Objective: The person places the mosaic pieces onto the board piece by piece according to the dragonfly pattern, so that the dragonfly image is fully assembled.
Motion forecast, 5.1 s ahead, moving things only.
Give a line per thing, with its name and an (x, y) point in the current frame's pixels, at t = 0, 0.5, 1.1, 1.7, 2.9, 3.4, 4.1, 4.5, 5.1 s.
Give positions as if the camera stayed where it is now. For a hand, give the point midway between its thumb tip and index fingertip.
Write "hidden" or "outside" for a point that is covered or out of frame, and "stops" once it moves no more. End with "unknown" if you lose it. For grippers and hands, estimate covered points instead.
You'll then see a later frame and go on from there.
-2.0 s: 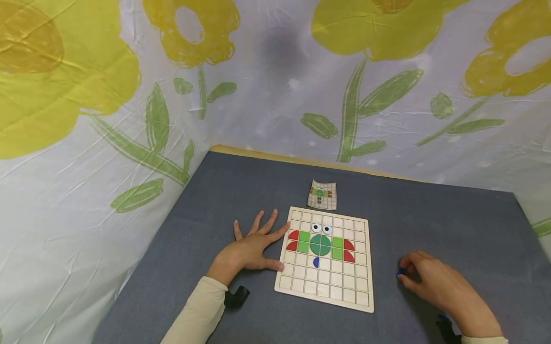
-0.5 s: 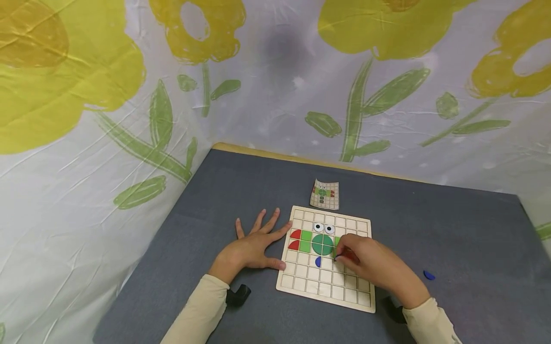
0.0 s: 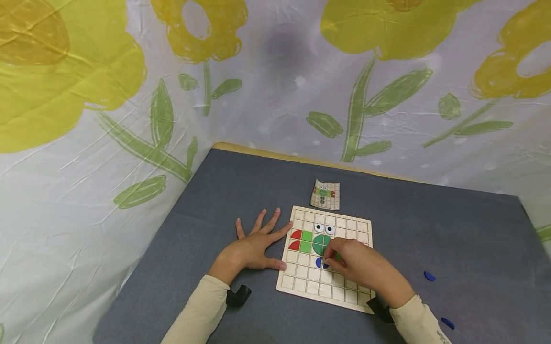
blue semicircle mosaic piece: (430, 276) (430, 276) (430, 276) (430, 276) (430, 276) (430, 276) (429, 272) (415, 262) (365, 260)
right hand: (318, 260) (317, 261) (318, 261) (321, 260) (413, 257) (416, 272) (415, 271) (402, 262) (357, 261)

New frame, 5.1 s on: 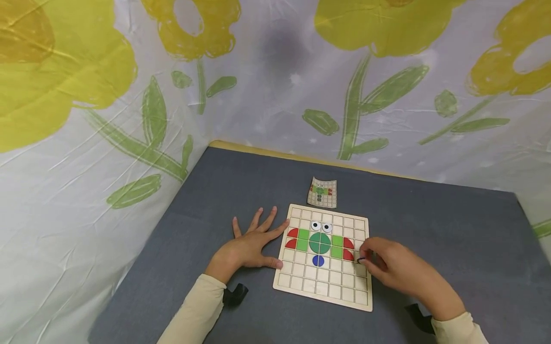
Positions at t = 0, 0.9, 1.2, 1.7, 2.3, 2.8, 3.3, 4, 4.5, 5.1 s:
blue semicircle mosaic piece: (361, 259) (314, 274) stops
blue semicircle mosaic piece: (444, 320) (444, 320) (444, 320) (444, 320) (444, 320) (444, 320) (444, 320) (442, 323) (435, 317) (400, 279)
right hand: (353, 260) (308, 269) (307, 270) (305, 271) (326, 267) (378, 269) (415, 283) (430, 314) (422, 316) (388, 278)

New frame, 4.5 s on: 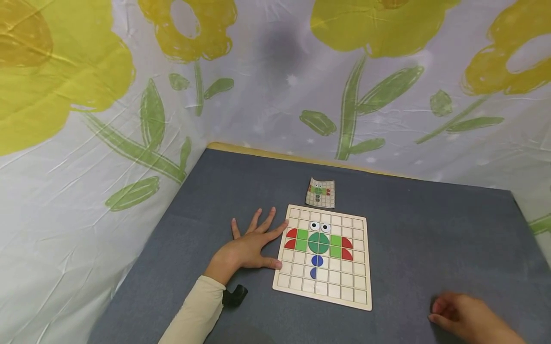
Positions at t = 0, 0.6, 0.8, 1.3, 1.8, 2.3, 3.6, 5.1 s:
blue semicircle mosaic piece: (433, 315) (398, 277) (391, 269) (378, 265) (360, 258) (328, 269) (318, 273) (318, 274)
right hand: (421, 315) (387, 277) (379, 269) (366, 259) (353, 255) (324, 265) (312, 272) (311, 275)

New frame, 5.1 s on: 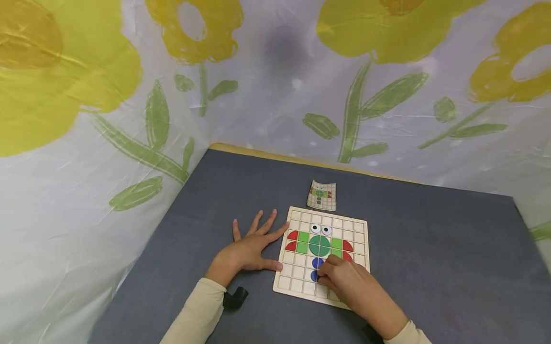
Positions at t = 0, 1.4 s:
right hand: (311, 277) (322, 264)

